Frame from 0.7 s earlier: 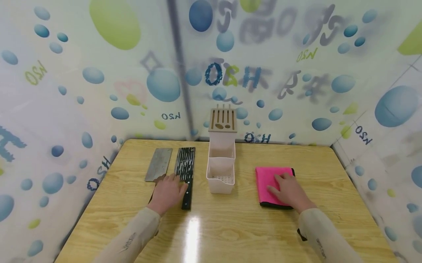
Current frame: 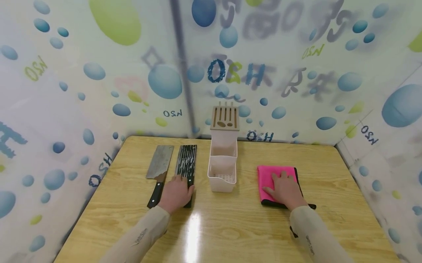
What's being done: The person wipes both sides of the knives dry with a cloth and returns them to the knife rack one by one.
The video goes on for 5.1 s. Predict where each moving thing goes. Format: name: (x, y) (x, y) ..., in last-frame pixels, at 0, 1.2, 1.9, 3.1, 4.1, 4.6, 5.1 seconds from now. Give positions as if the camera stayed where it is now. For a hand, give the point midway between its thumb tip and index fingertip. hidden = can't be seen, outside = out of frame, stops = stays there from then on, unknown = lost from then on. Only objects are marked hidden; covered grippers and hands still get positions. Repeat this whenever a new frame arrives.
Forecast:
black striped cleaver: (187, 169) (186, 169) (186, 169) (186, 147) (202, 135) (218, 131) (229, 135)
pink cloth with black trim: (277, 183) (277, 184) (277, 183) (271, 175) (261, 154) (254, 147) (248, 141)
left hand: (185, 185) (186, 189) (184, 187) (181, 171) (197, 154) (210, 157) (218, 162)
right hand: (265, 183) (266, 183) (269, 186) (272, 170) (262, 148) (255, 143) (248, 137)

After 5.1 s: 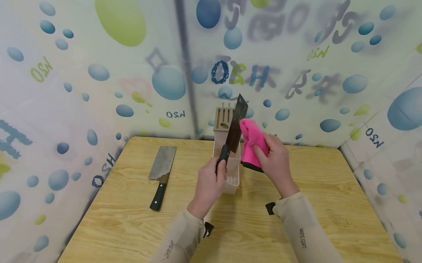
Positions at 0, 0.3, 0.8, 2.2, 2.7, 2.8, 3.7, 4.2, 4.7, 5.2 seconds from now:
pink cloth with black trim: (252, 143) (247, 141) (246, 138) (247, 136) (249, 130) (250, 128) (255, 115) (255, 116) (250, 123) (246, 130)
right hand: (252, 139) (248, 138) (240, 140) (239, 140) (242, 133) (242, 131) (249, 115) (248, 116) (243, 126) (238, 133)

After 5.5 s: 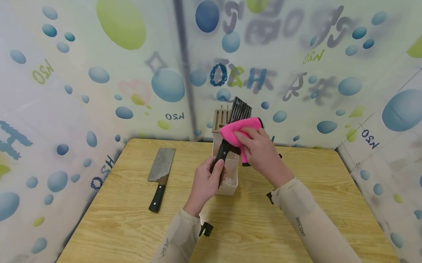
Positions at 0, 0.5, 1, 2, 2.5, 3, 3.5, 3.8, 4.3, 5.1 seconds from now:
pink cloth with black trim: (241, 134) (239, 137) (244, 131) (249, 117) (252, 112) (251, 117) (248, 124) (245, 129) (241, 137) (240, 137)
right hand: (233, 139) (233, 142) (237, 135) (244, 116) (248, 111) (247, 117) (242, 125) (239, 130) (235, 140) (235, 139)

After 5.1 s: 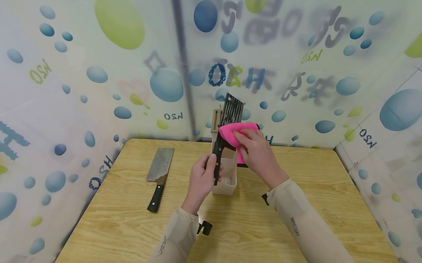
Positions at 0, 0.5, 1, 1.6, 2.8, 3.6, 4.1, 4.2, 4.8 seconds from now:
pink cloth with black trim: (239, 137) (239, 137) (235, 144) (235, 145) (238, 145) (236, 143) (232, 147) (233, 146) (238, 141)
right hand: (233, 139) (233, 137) (227, 146) (227, 149) (233, 150) (232, 151) (228, 156) (229, 154) (233, 146)

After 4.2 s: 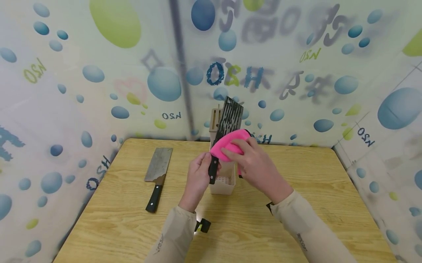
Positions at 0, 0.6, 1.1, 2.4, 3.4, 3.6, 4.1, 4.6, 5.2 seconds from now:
black striped cleaver: (224, 132) (227, 134) (229, 141) (233, 145) (227, 139) (226, 137) (225, 134) stops
pink cloth with black trim: (231, 145) (236, 140) (240, 139) (250, 121) (240, 136) (237, 139) (234, 140) stops
left hand: (210, 157) (213, 159) (217, 160) (220, 163) (213, 161) stops
right hand: (228, 154) (232, 146) (237, 139) (249, 118) (234, 138) (232, 140) (229, 142) (226, 143) (225, 145)

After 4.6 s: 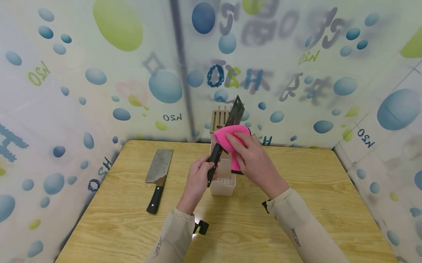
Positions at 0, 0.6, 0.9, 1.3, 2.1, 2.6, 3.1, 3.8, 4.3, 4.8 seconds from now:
pink cloth with black trim: (233, 141) (233, 140) (232, 143) (232, 145) (239, 140) (247, 139) (253, 133) (257, 123) (254, 125) (249, 130)
left hand: (212, 162) (214, 160) (213, 157) (212, 153) (215, 157) (213, 167) (214, 169) (218, 168) (219, 166) (219, 165)
right hand: (227, 144) (225, 146) (225, 149) (224, 155) (235, 145) (245, 138) (255, 129) (255, 122) (249, 127) (242, 135)

